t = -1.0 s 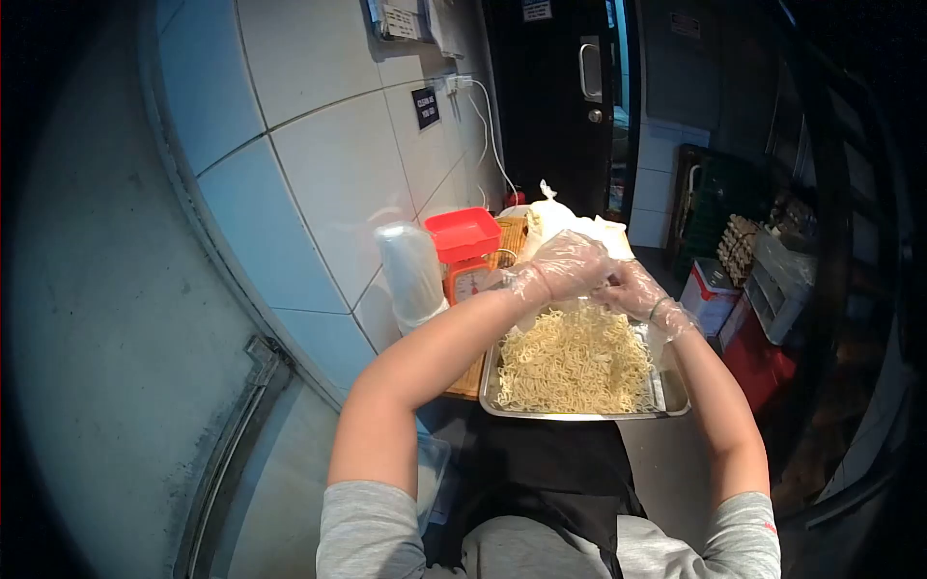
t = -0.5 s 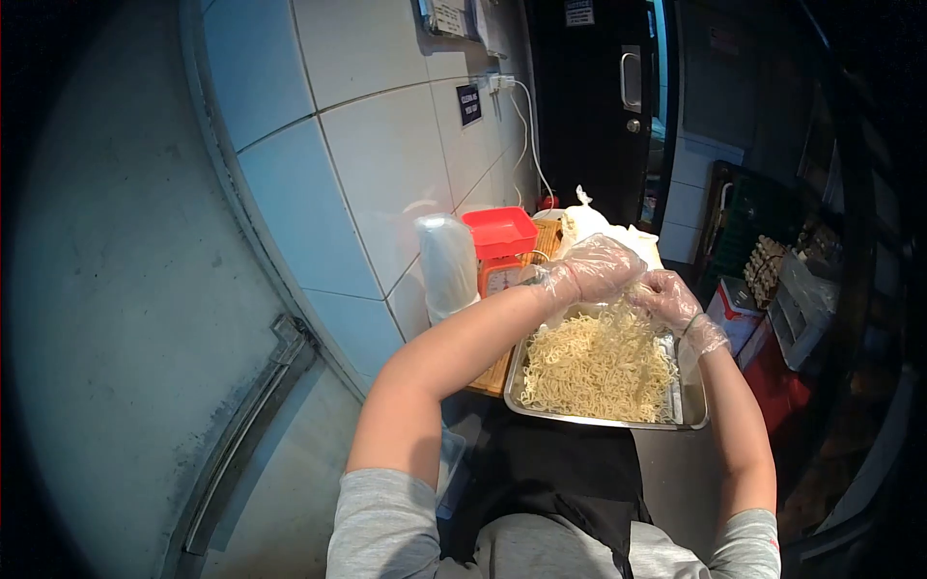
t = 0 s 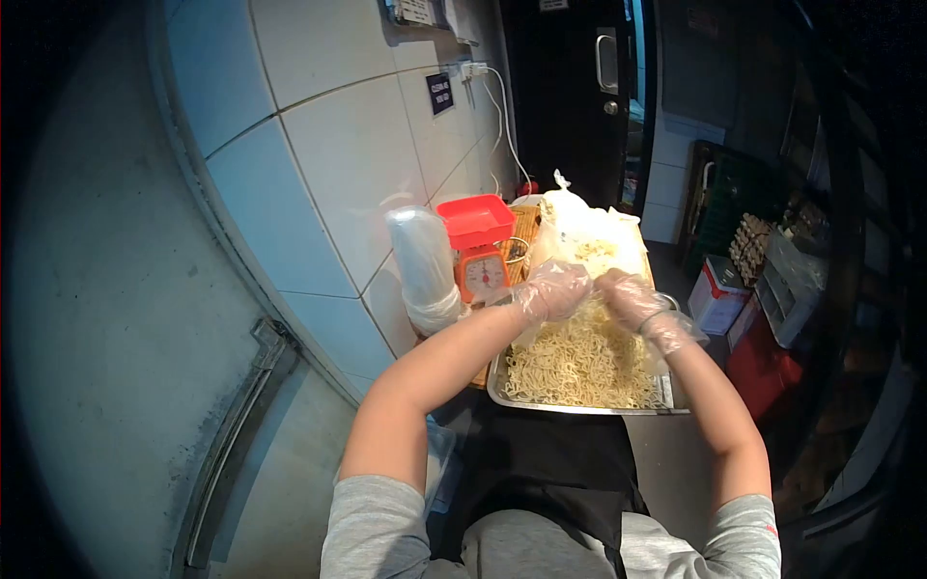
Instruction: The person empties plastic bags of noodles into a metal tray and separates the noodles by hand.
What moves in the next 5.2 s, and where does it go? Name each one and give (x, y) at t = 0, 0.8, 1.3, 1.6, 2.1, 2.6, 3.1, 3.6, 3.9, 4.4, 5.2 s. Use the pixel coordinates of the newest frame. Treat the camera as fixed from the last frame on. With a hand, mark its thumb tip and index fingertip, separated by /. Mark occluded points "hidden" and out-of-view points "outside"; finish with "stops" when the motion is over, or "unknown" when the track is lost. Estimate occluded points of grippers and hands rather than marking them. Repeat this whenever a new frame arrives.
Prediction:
left hand: (573, 295)/(572, 291) (553, 331)/(566, 324) (553, 327)/(567, 319) (559, 325)/(569, 318) (557, 325)/(565, 319) (552, 329)/(556, 323) (559, 331)/(560, 328) (557, 305)/(554, 304) (563, 304)/(563, 300) (540, 292)/(540, 288) (526, 312)/(529, 296)
right hand: (611, 299)/(598, 289) (586, 332)/(581, 328) (587, 332)/(586, 327) (587, 335)/(586, 327) (589, 336)/(587, 328) (594, 337)/(588, 327) (594, 329)/(587, 321) stops

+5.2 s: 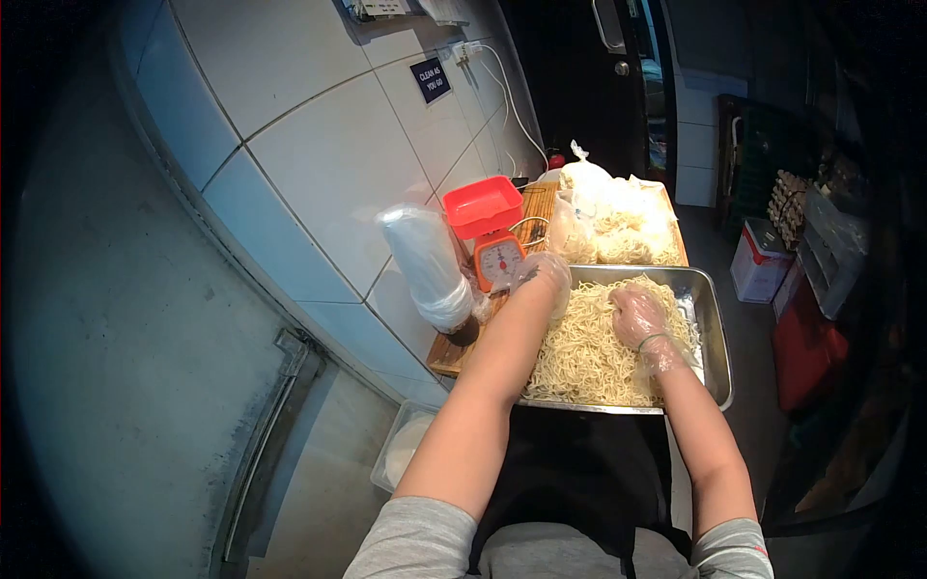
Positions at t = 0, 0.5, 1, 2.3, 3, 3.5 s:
pile of loose yellow noodles: (601, 343) (614, 346) (615, 336) (638, 325) (610, 349) (631, 339)
left hand: (543, 299)/(547, 281) (596, 322)/(590, 288) (592, 316)/(608, 285) (625, 288)/(641, 251) (579, 321)/(592, 298) (554, 347)/(562, 330)
right hand: (622, 311)/(615, 302) (666, 312)/(666, 310) (650, 302)/(649, 270) (692, 287)/(688, 271) (640, 324)/(635, 300) (681, 228)/(669, 209)

